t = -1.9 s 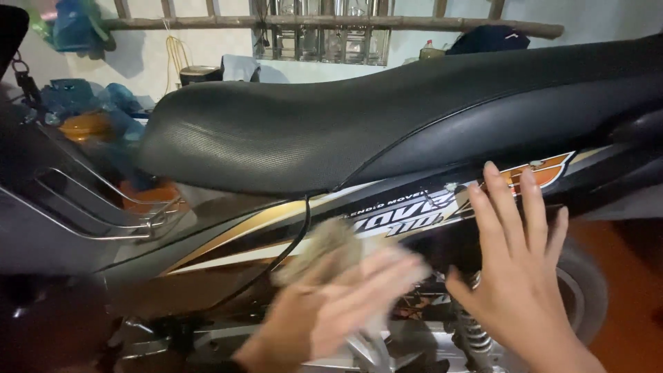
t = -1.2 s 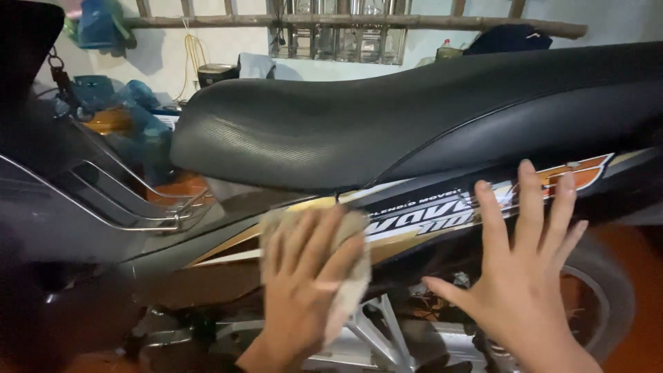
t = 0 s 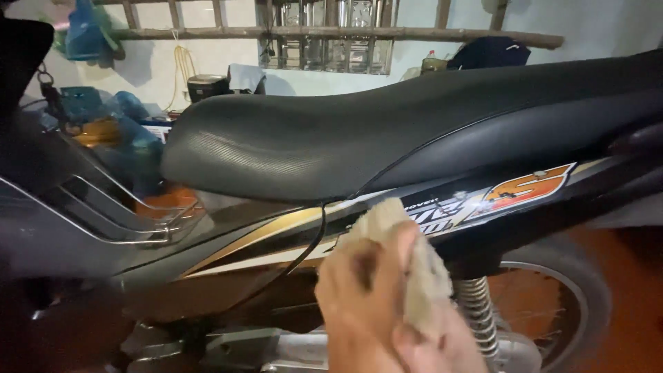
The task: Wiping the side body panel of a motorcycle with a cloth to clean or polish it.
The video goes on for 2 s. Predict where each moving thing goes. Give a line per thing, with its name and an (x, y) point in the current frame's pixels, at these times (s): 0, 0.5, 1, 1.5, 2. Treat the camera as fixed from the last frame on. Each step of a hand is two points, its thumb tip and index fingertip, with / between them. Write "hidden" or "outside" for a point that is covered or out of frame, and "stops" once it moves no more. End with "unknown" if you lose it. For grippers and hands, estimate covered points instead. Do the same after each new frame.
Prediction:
beige cleaning cloth: (406, 259) (547, 235) (528, 227) (569, 230) (603, 230)
left hand: (397, 251)/(384, 251) (335, 266)/(347, 230) (252, 250)/(242, 219) (254, 255)/(243, 222) (256, 257)/(245, 222)
right hand: (408, 313)/(407, 263) (568, 296)/(589, 231) (475, 244)/(528, 203) (535, 220)/(568, 227) (580, 222)/(567, 235)

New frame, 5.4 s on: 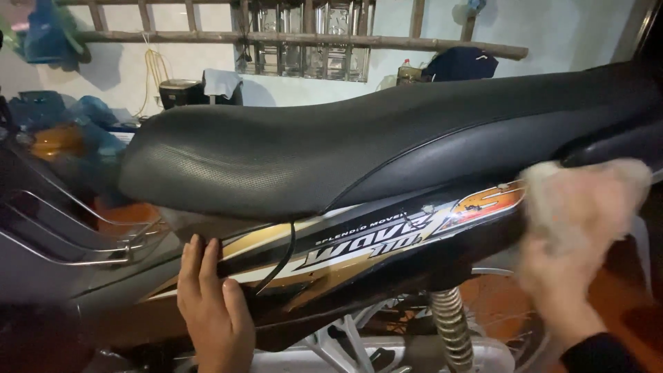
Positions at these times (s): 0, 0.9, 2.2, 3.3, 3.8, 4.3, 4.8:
beige cleaning cloth: (585, 202) (538, 209) (428, 252) (537, 209) (374, 283) (335, 276) (289, 279)
left hand: (227, 282)/(214, 243) (223, 282)/(210, 242) (226, 283)/(214, 243) (221, 284)/(208, 243) (235, 268)/(236, 241) (333, 309)/(350, 249) (319, 316)/(314, 263)
right hand: (564, 209)/(555, 201) (484, 224)/(481, 195) (405, 289)/(418, 255) (499, 233)/(522, 209) (308, 260)/(363, 266) (359, 259)/(349, 231) (436, 255)/(471, 198)

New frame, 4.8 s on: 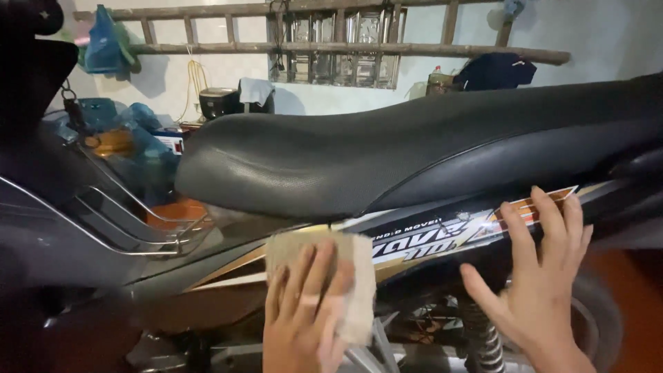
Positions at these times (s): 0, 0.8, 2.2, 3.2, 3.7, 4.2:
beige cleaning cloth: (323, 280) (360, 293) (323, 282) (282, 272) (255, 276) (218, 269)
left hand: (350, 316)/(348, 266) (386, 305)/(421, 284) (358, 285)/(362, 264) (306, 284)/(295, 245) (281, 295)/(268, 259) (246, 249)/(235, 264)
right hand: (465, 265)/(502, 209) (448, 297)/(498, 212) (433, 299)/(494, 207) (435, 302)/(499, 212) (434, 308)/(481, 215) (423, 312)/(476, 212)

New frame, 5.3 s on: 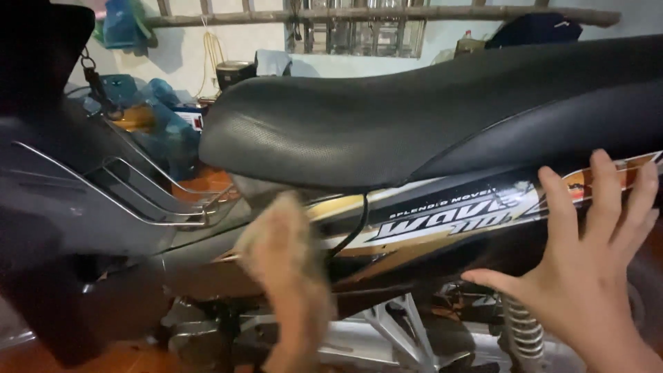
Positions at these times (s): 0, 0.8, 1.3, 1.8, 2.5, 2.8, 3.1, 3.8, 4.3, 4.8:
beige cleaning cloth: (282, 236) (331, 244) (314, 262) (238, 256) (280, 243) (232, 250) (336, 248) (332, 260) (341, 250) (266, 249)
left hand: (295, 243)/(278, 217) (353, 274)/(349, 225) (342, 281)/(343, 241) (253, 256)/(245, 222) (287, 229)/(292, 225) (244, 238)/(249, 207) (361, 283)/(364, 229) (344, 282)/(363, 246) (359, 276)/(370, 230) (293, 257)/(291, 239)
right hand: (475, 285)/(543, 180) (469, 288)/(539, 181) (467, 291)/(534, 185) (473, 293)/(535, 186) (473, 295)/(528, 190) stops

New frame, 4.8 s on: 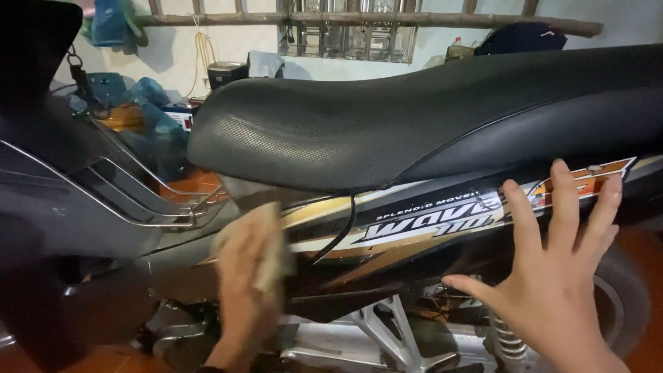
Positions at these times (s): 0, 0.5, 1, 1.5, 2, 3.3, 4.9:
beige cleaning cloth: (255, 249) (223, 261) (222, 245) (212, 243) (223, 251) (299, 276) (324, 244)
left hand: (282, 256)/(280, 239) (241, 239)/(238, 246) (248, 228)/(251, 228) (236, 250)/(228, 219) (253, 241)/(247, 211) (327, 299)/(326, 261) (339, 277)/(347, 226)

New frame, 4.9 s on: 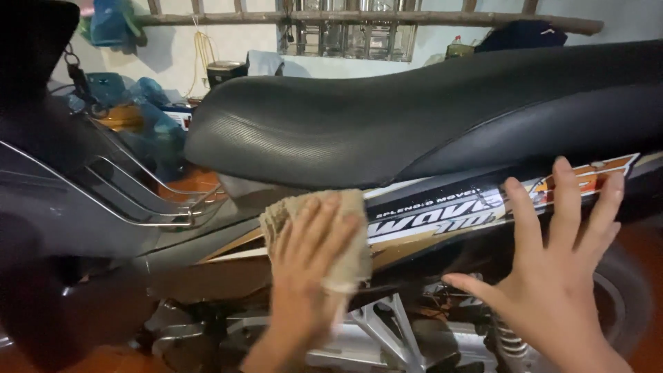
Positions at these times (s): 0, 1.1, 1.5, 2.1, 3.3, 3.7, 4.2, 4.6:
beige cleaning cloth: (319, 240) (289, 279) (302, 273) (322, 242) (300, 254) (295, 236) (317, 240) (326, 238)
left hand: (335, 273)/(342, 222) (323, 299)/(321, 265) (317, 290)/(337, 256) (353, 269)/(353, 219) (320, 260)/(316, 229) (300, 234)/(302, 230) (349, 270)/(350, 223) (366, 268)/(366, 213)

